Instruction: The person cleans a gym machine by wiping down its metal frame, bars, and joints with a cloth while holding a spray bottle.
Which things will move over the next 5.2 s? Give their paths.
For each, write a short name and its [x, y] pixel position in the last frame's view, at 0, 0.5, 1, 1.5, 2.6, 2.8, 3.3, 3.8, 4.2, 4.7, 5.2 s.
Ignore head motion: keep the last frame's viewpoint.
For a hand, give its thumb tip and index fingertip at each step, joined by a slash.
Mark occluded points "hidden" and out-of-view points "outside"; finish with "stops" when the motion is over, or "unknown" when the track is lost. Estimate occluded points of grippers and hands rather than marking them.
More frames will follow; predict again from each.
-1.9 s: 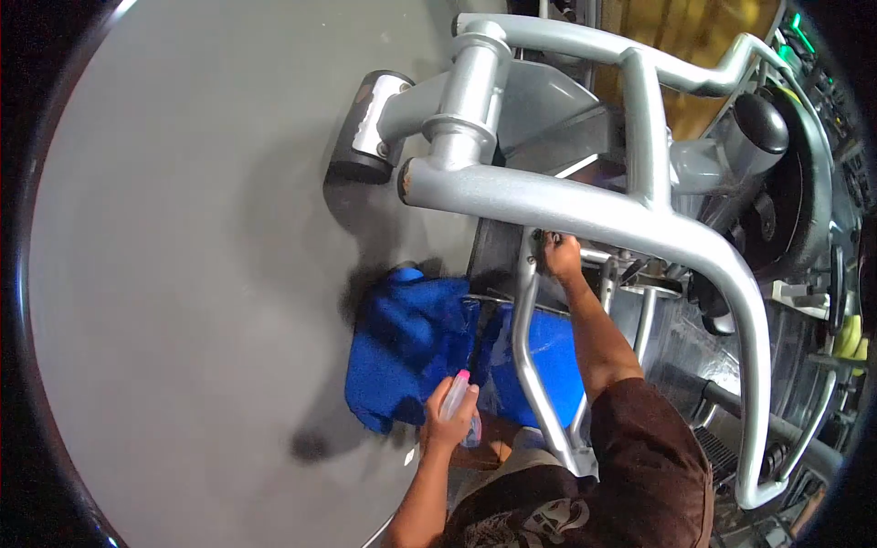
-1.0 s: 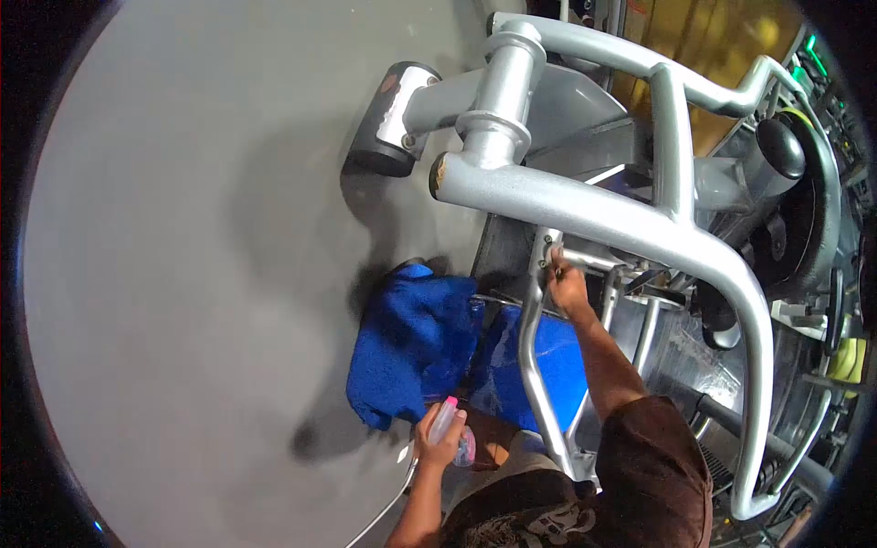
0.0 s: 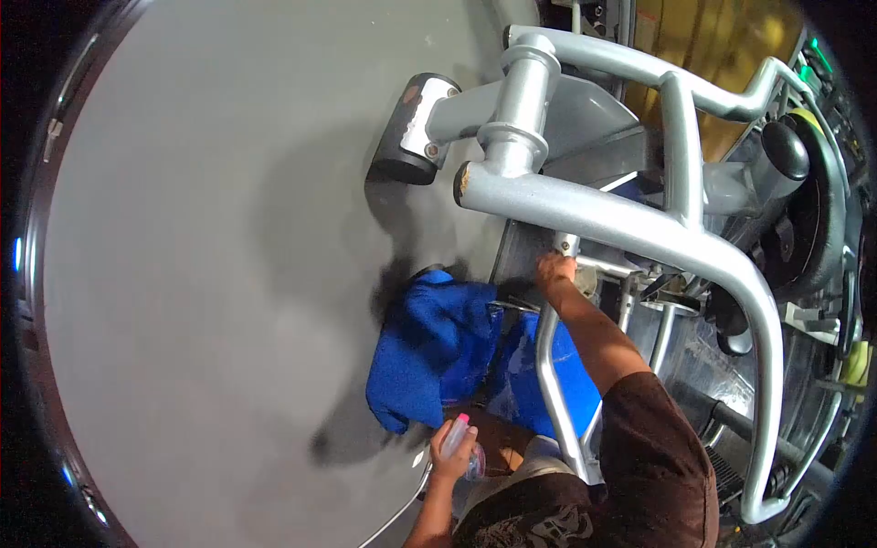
clear spray bottle with pink nozzle: [463, 447] [465, 446] [460, 447] [459, 441] [469, 434] [476, 428] [476, 428] [474, 435] [474, 436] [469, 440] [460, 451]
small beige cleaning cloth: [581, 278] [586, 277] [564, 266] [573, 255] [574, 257] [573, 275] [577, 264] [559, 256] [569, 260] [554, 258] [547, 246]
left hand: [474, 428]/[469, 430] [476, 429]/[472, 431] [469, 430]/[467, 431] [469, 422]/[465, 425] [478, 417]/[476, 419] [486, 412]/[483, 413] [486, 412]/[483, 413] [483, 418]/[480, 419] [483, 419]/[480, 421] [476, 424]/[473, 425] [467, 433]/[463, 433]
right hand: [541, 269]/[544, 266] [547, 258]/[553, 262] [569, 279]/[570, 266] [575, 248]/[573, 238] [574, 246]/[576, 242] [570, 276]/[572, 270] [585, 239]/[590, 232] [590, 222]/[570, 218] [596, 225]/[582, 221] [589, 228]/[571, 220] [580, 221]/[559, 210]

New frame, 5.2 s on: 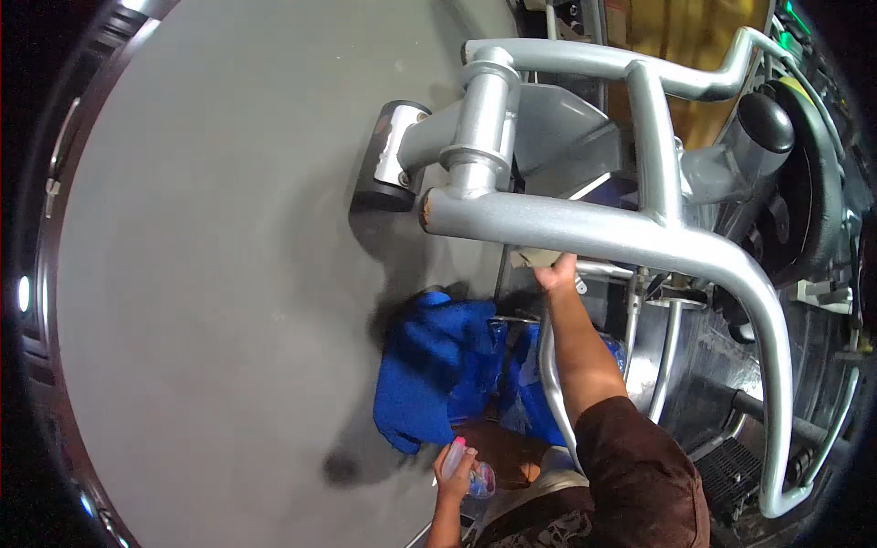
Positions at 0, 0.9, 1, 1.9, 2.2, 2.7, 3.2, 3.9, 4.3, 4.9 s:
clear spray bottle with pink nozzle: [466, 469] [477, 457] [478, 459] [467, 509] [453, 546] outside outside outside outside [469, 543]
small beige cleaning cloth: [539, 258] [565, 291] [561, 318] [554, 410] [565, 457] outside outside outside outside [609, 524]
left hand: [471, 451]/[468, 451] [482, 439]/[481, 442] [484, 440]/[482, 443] [475, 499]/[475, 496] [462, 539]/[462, 536] outside outside outside outside [481, 534]/[485, 531]
right hand: [569, 229]/[547, 220] [566, 310]/[562, 282] [566, 330]/[562, 307] [557, 422]/[555, 408] [562, 463]/[559, 450] outside/[539, 544] outside outside outside [605, 522]/[612, 499]

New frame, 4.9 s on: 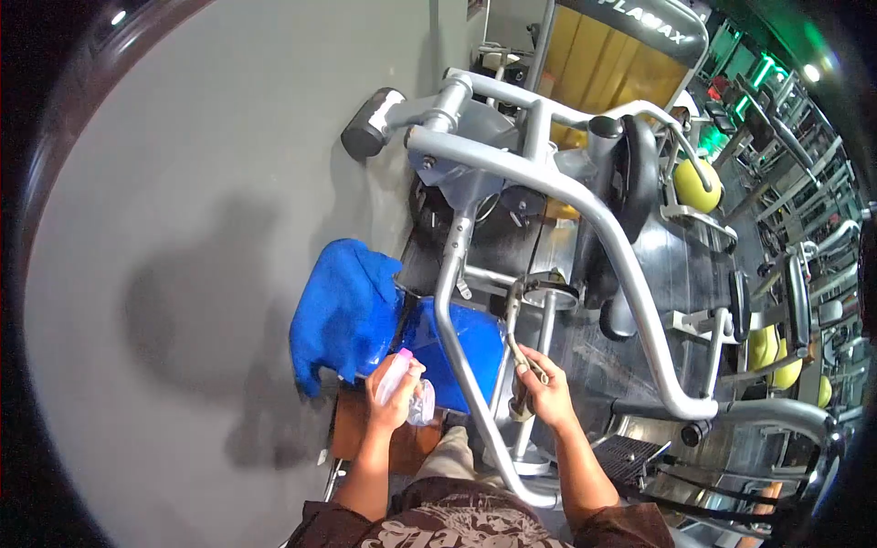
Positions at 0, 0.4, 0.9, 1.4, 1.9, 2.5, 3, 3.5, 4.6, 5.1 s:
clear spray bottle with pink nozzle: [404, 386] [398, 347] [406, 282] [416, 264] [372, 268] [343, 273] [355, 267] stops
small beige cleaning cloth: [523, 375] [505, 320] [488, 267] [490, 285] [478, 226] [481, 202] [465, 195] [458, 199] [450, 206] [452, 206]
left hand: [416, 369]/[418, 369] [412, 330]/[411, 335] [422, 266]/[416, 275] [431, 248]/[423, 259] [392, 264]/[387, 259] [350, 264]/[343, 257] [361, 254]/[354, 242] [357, 250]/[351, 245] stops
right hand: [520, 368]/[519, 351] [499, 315]/[498, 300] [484, 259]/[485, 248] [487, 277]/[486, 269] [477, 228]/[482, 212] [477, 208]/[483, 184] [468, 208]/[467, 189] [464, 211]/[461, 195] [458, 219]/[451, 204] [459, 218]/[453, 202]

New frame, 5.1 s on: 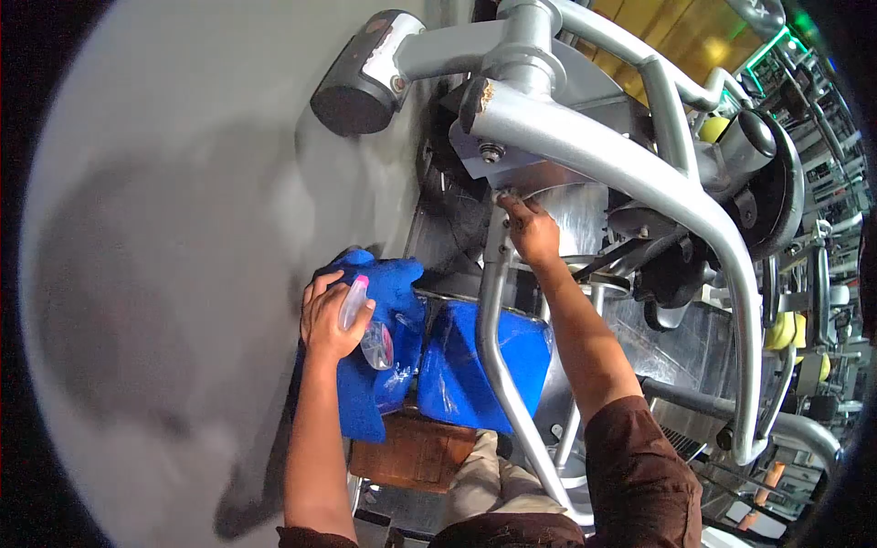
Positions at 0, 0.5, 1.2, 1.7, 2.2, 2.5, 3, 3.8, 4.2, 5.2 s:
small beige cleaning cloth: [504, 200] [517, 212] [535, 202] [509, 201] [496, 201] [498, 194] stops
right hand: [515, 219]/[505, 195] [526, 232]/[518, 206] [533, 212]/[538, 190] [513, 219]/[518, 201] [500, 217]/[503, 200] [495, 202]/[497, 183] [494, 208]/[493, 187] [507, 212]/[507, 197] [496, 197]/[497, 187] [498, 204]/[497, 189]

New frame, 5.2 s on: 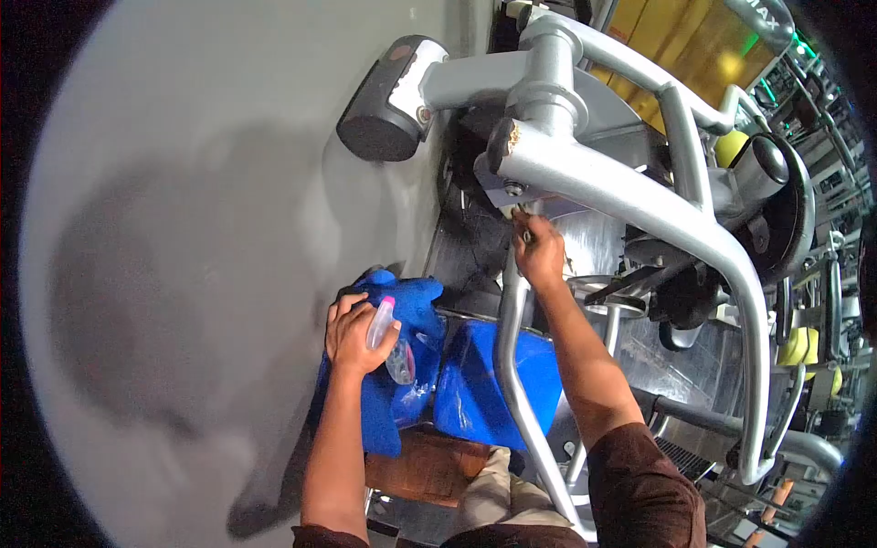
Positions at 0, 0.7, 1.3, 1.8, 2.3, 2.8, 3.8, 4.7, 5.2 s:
small beige cleaning cloth: [518, 216] [534, 221] [548, 224] [568, 223] [569, 222] [563, 226] [574, 239] [573, 229] [561, 230]
right hand: [519, 231]/[518, 216] [531, 229]/[530, 213] [544, 222]/[547, 208] [557, 218]/[560, 205] [557, 213]/[562, 203] [557, 219]/[563, 208] [568, 231]/[574, 228] [574, 204]/[584, 199] [583, 201]/[588, 197]

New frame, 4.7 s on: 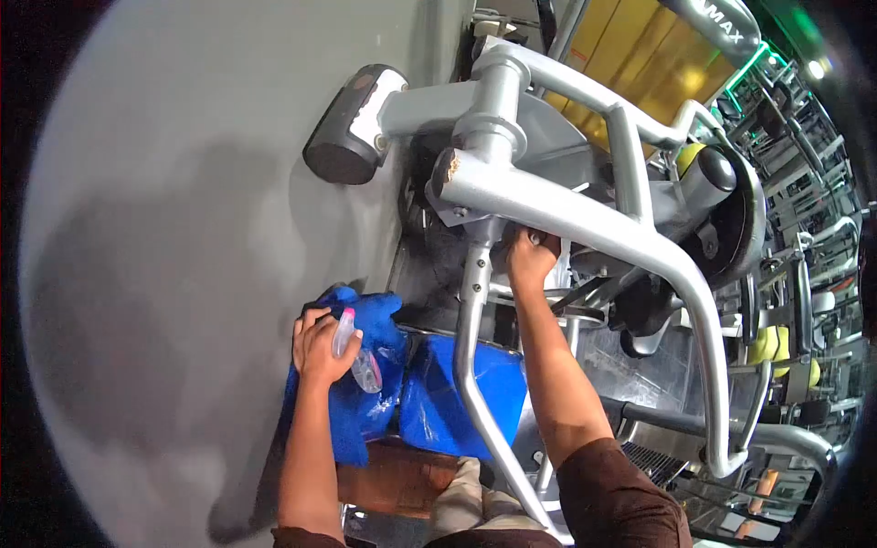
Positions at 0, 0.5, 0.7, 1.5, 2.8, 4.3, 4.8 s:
small beige cleaning cloth: [521, 245] [509, 246] [511, 255] [510, 262] [513, 251] [435, 231] [448, 239]
right hand: [522, 222]/[532, 216] [529, 219]/[535, 215] [534, 227]/[537, 225] [545, 238]/[536, 233] [504, 239]/[506, 221] [440, 250]/[436, 231] [452, 254]/[448, 238]

